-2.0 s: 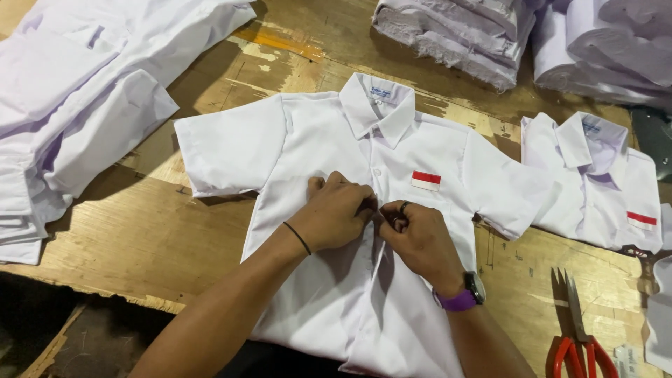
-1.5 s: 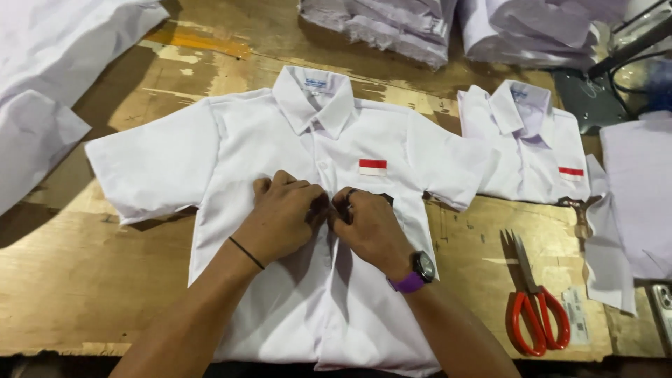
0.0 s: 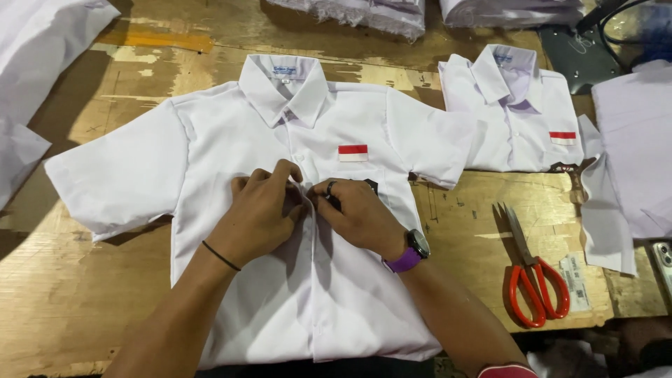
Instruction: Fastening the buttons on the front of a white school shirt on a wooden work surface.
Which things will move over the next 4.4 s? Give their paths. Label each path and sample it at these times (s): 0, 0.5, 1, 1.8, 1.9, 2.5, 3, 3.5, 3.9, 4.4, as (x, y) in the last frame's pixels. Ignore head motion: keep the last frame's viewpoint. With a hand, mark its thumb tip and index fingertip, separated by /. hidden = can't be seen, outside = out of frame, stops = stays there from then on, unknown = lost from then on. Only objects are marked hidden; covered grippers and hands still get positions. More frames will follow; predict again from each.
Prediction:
left hand: (297, 213)/(300, 187) (295, 211)/(303, 183) (283, 214)/(305, 189) (289, 205)/(302, 188) (290, 206)/(300, 188) (297, 200)/(292, 190) (310, 204)/(296, 191) (305, 205)/(290, 181) (304, 208)/(291, 181) (298, 201)/(296, 183)
right hand: (316, 198)/(307, 197) (316, 204)/(308, 195) (317, 206)/(310, 195) (318, 205)/(314, 196) (316, 205)/(312, 196) stops

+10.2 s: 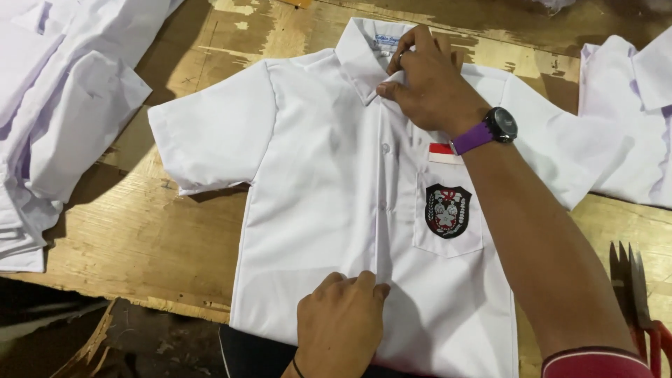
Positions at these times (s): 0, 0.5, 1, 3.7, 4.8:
white short-sleeved school shirt: (380, 215) (377, 207) (376, 202) (379, 215) (379, 216)
left hand: (381, 287)/(365, 302) (379, 349)/(347, 369) outside outside (374, 273)/(373, 267)
right hand: (378, 89)/(391, 85) (374, 90)/(386, 86) (378, 92)/(388, 72) (407, 302)/(408, 299) (391, 277)/(390, 280)

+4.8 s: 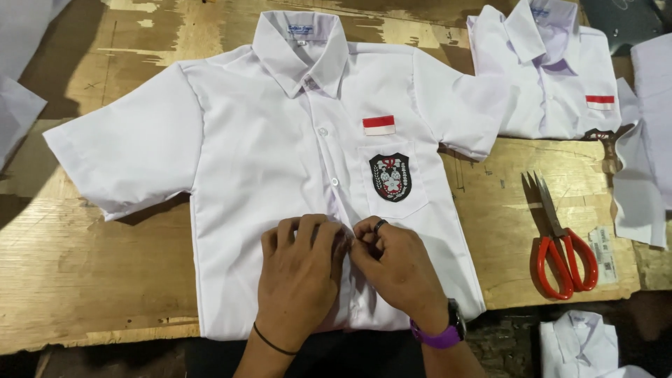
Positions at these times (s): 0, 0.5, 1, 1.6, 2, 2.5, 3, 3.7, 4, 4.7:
left hand: (340, 243)/(338, 238) (332, 249)/(339, 239) (339, 249)/(338, 241) (333, 248)/(341, 240) (334, 249)/(340, 244) (338, 248)/(336, 246) (335, 245)/(336, 246) (333, 255)/(330, 258) (334, 257)/(329, 260) (336, 254)/(330, 236)
right hand: (357, 245)/(356, 249) (355, 244)/(349, 234) (357, 243)/(349, 240) (356, 244)/(350, 239) (360, 247)/(348, 236) (350, 250)/(345, 241) (349, 252)/(349, 241) (351, 256)/(350, 248) (350, 255)/(349, 251) (351, 256)/(348, 233)

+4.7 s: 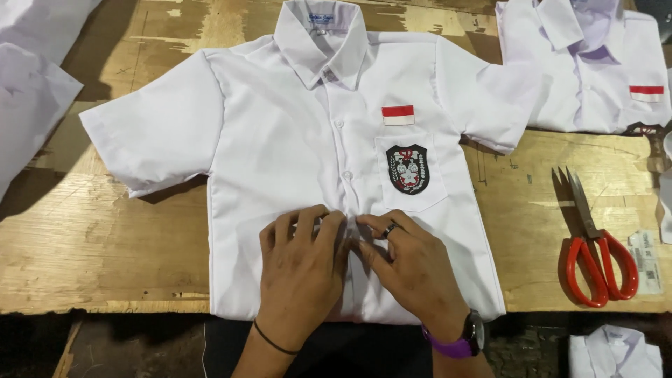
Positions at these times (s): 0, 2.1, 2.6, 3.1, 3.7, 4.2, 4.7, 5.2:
right hand: (360, 243)/(359, 221) (405, 272)/(412, 272) (385, 364)/(385, 356) outside (383, 322)/(381, 303) (381, 320)/(384, 311) (382, 324)/(381, 307) (381, 308)/(379, 305)

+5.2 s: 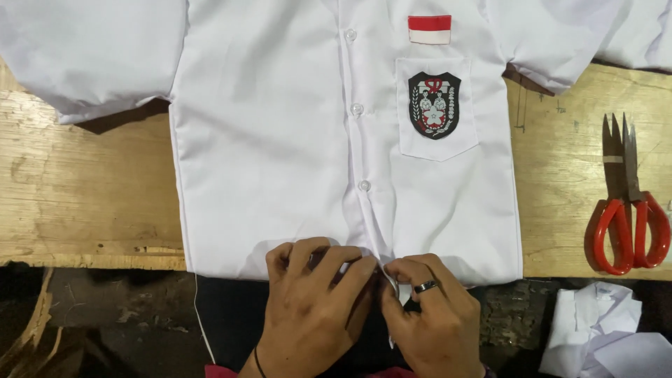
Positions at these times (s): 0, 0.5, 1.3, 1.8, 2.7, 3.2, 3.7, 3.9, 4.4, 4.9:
left hand: (373, 271)/(370, 259) (373, 269)/(366, 260) (369, 269)/(364, 263) (366, 274)/(365, 266) (357, 272)/(369, 272) (371, 279)/(371, 271) (366, 270)/(368, 263) (364, 271)/(350, 257) (361, 269)/(335, 255) (363, 269)/(335, 252)
right hand: (391, 270)/(390, 268) (389, 281)/(381, 263) (410, 266)/(408, 271) (390, 273)/(386, 269) (388, 282)/(385, 274) (383, 279)/(385, 270) (377, 280)/(382, 265) (376, 280)/(381, 267) (377, 278)/(379, 268) (382, 284)/(381, 267)

